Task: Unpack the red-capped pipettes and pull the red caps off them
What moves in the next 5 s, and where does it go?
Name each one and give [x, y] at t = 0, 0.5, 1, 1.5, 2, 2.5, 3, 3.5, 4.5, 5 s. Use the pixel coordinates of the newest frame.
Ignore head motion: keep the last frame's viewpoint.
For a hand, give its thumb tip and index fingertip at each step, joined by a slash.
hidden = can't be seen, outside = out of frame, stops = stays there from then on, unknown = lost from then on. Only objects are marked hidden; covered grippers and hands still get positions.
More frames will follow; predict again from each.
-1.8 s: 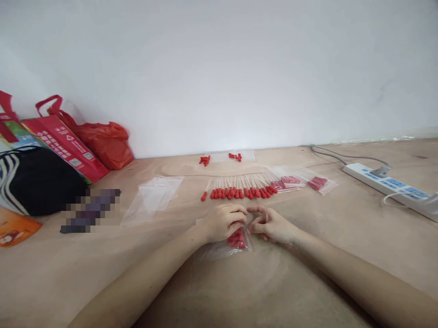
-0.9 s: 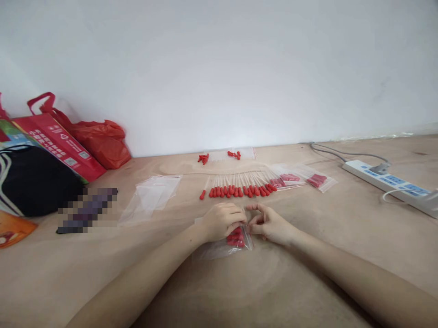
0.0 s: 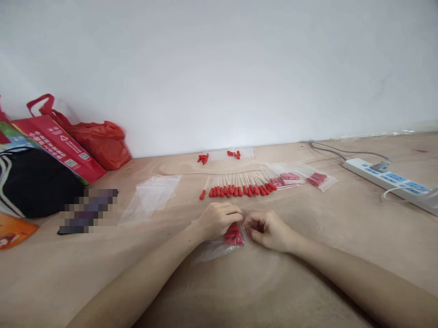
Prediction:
clear zip bag: [220, 241] [218, 243] [218, 245] [220, 236] [223, 233] [221, 231] stops
bunch of red-capped pipettes: [229, 238] [227, 241] [227, 242] [225, 236] [227, 235] [226, 230] [225, 228] [227, 228] [237, 224] [243, 222]
small bunch of red-capped pipettes: [228, 233] [226, 231] [224, 228] [222, 225] [224, 222] [224, 222] [224, 223] [226, 223] [236, 220] [242, 217]
left hand: [236, 218]/[240, 223] [240, 225]/[237, 228] [242, 231]/[236, 238] [218, 242]/[225, 219] [219, 241]/[227, 219] [218, 235]/[225, 223] stops
right hand: [249, 232]/[244, 231] [246, 230]/[249, 235] [245, 235]/[249, 240] [249, 233]/[241, 233] [240, 233]/[237, 228] [240, 240]/[242, 230] [240, 241]/[236, 217] [237, 238]/[230, 220] [245, 233]/[238, 221] [251, 231]/[242, 221]

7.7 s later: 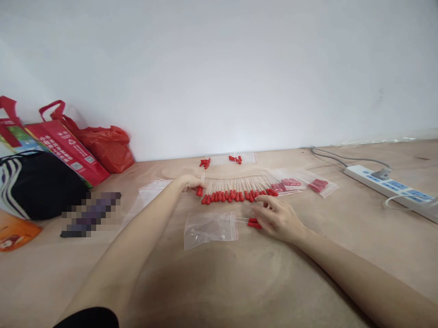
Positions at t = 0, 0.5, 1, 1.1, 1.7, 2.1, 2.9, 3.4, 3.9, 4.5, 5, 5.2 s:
clear zip bag: [211, 230] [211, 230] [211, 230] [211, 230] [213, 232] [212, 232] [212, 232] [212, 232] [212, 232] [208, 249] [138, 214] [138, 216]
bunch of red-capped pipettes: [250, 222] [250, 222] [252, 222] [255, 222] [263, 205] [254, 201] [212, 190] [208, 190] [208, 191] [208, 191] hidden hidden
small bunch of red-capped pipettes: [201, 187] [200, 192] [199, 197] stops
right hand: [260, 215]/[253, 211] [254, 221]/[252, 217] [260, 228]/[256, 222] [264, 226]/[260, 223] [266, 210]/[260, 202] [263, 209]/[254, 201] [255, 226]/[240, 216] [256, 226]/[241, 216] [253, 229]/[243, 222] [244, 254]/[236, 243] [259, 214]/[253, 211] [286, 185]/[284, 183]

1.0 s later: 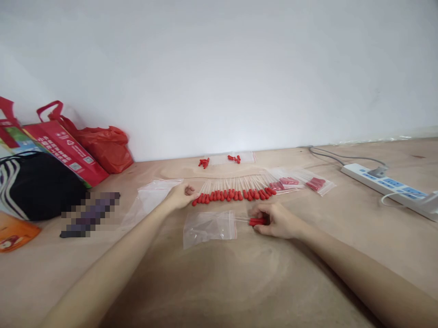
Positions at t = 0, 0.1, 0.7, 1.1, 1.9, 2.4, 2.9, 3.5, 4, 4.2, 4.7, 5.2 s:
clear zip bag: [209, 229] [209, 229] [212, 231] [210, 231] [210, 231] [210, 231] [210, 231] [207, 247] [137, 214] [138, 215] [136, 218] [134, 221]
bunch of red-capped pipettes: [250, 220] [254, 220] [261, 203] [252, 200] [211, 189] [207, 189] [207, 191] [207, 191] hidden hidden hidden hidden
clear zip bag: [314, 181] [314, 181] [314, 181] [314, 181] [314, 181] [314, 181] [314, 181] [314, 181] [314, 181] [314, 181] [313, 180] [268, 179]
bunch of red-capped pipettes: [312, 184] [312, 184] [312, 184] [312, 184] [312, 184] [312, 184] [312, 184] [312, 184] [312, 184] [312, 184] [312, 183] [271, 181]
bunch of red-capped pipettes: [316, 180] [316, 180] [316, 180] [316, 180] [316, 180] [316, 180] [316, 180] [316, 180] [316, 180] [316, 180] [292, 178] [269, 175]
left hand: [203, 196]/[196, 194] [207, 199]/[204, 198] [214, 243]/[223, 226] [241, 205]/[246, 209] [221, 187]/[213, 186] [216, 188]/[208, 183] [221, 202]/[217, 202] [219, 226]/[214, 218] [140, 199]/[131, 205] [138, 201]/[125, 200] [151, 199]/[142, 195] [163, 196]/[158, 190]
right hand: [259, 226]/[254, 221] [263, 225]/[259, 221] [264, 209]/[258, 201] [261, 207]/[253, 199] [253, 224]/[238, 214] [254, 224]/[239, 215] [251, 228]/[242, 221] [243, 252]/[234, 241] [257, 213]/[252, 209] [284, 183]/[282, 182] [315, 185]/[314, 186] [286, 184]/[284, 183]

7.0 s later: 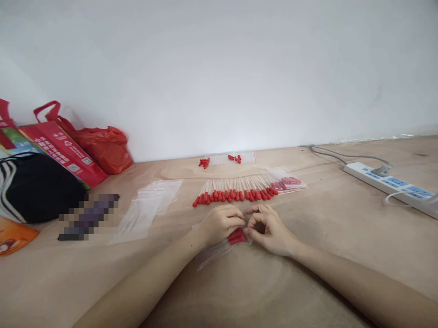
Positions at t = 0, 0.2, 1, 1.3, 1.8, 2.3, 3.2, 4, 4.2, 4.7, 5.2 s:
clear zip bag: [223, 244] [223, 244] [223, 246] [223, 247] [227, 233] [226, 233] [223, 237] stops
bunch of red-capped pipettes: [231, 241] [230, 241] [231, 242] [232, 244] [232, 238] [231, 237] [232, 237] [247, 227] [264, 208] [253, 184] [245, 189]
left hand: [243, 224]/[245, 228] [241, 223]/[245, 229] [243, 224]/[244, 232] [245, 230]/[239, 237] [234, 249]/[239, 220] [229, 246]/[235, 222] [229, 244]/[235, 226] stops
right hand: [247, 231]/[250, 234] [252, 228]/[248, 229] [250, 228]/[248, 237] [249, 230]/[252, 242] [258, 238]/[248, 238] [243, 236]/[235, 223] [243, 246]/[242, 236] [253, 230]/[253, 223] [272, 203]/[273, 200] [253, 184]/[249, 184] [241, 195]/[242, 194]

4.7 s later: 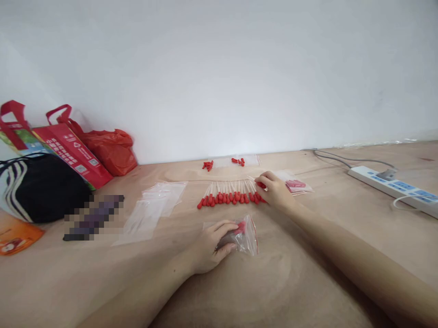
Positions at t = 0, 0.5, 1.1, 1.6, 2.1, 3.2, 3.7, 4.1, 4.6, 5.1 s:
clear zip bag: [233, 237] [233, 237] [232, 238] [232, 239] [233, 238] [237, 242] [213, 230] [180, 227] [140, 224] [141, 222]
bunch of red-capped pipettes: [259, 185] [250, 191] [249, 191] [249, 191] [249, 191] hidden hidden hidden hidden hidden
bunch of red-capped pipettes: [235, 230] [235, 230] [235, 232] [236, 233] [252, 229] [274, 190] [273, 189] [273, 189] [273, 189] hidden
zip bag of red-capped pipettes: [293, 181] [293, 181] [293, 181] [293, 181] [293, 181] [293, 181] [293, 181] [291, 181] [292, 180] [299, 165]
left hand: [233, 246]/[240, 231] [234, 246]/[240, 230] [235, 252]/[240, 225] [232, 247]/[240, 225] [234, 253]/[238, 224] [235, 242]/[240, 231] [212, 218]/[206, 204] unknown
right hand: [259, 185]/[254, 186] [246, 197]/[246, 196] [251, 235]/[248, 229] [244, 247]/[242, 228] [260, 237]/[262, 227] [273, 194]/[267, 191] [285, 189]/[281, 186] [300, 188]/[299, 184] [300, 188]/[304, 192] [314, 172]/[318, 177]

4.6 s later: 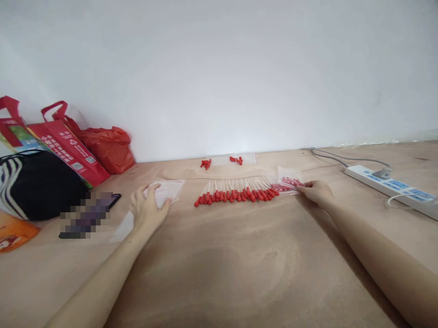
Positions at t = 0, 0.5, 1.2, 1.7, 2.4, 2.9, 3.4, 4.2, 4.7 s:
zip bag of red-capped pipettes: [289, 179] [295, 163] [236, 251] [234, 236] [233, 243] [232, 242] [231, 244] [236, 239] [235, 236]
left hand: [169, 197]/[160, 186] [201, 208]/[200, 197] [231, 250]/[236, 227] [227, 235]/[232, 223] [247, 222]/[252, 230] [245, 219]/[249, 225] [245, 222]/[243, 230] [240, 226]/[247, 220] [229, 253]/[236, 225]
right hand: [296, 187]/[300, 190] [309, 171]/[314, 176] [250, 229]/[255, 227] [255, 235]/[254, 214] [256, 235]/[253, 215] [257, 232]/[253, 233] [254, 228]/[256, 234] [263, 236]/[256, 241] [250, 241]/[244, 226]

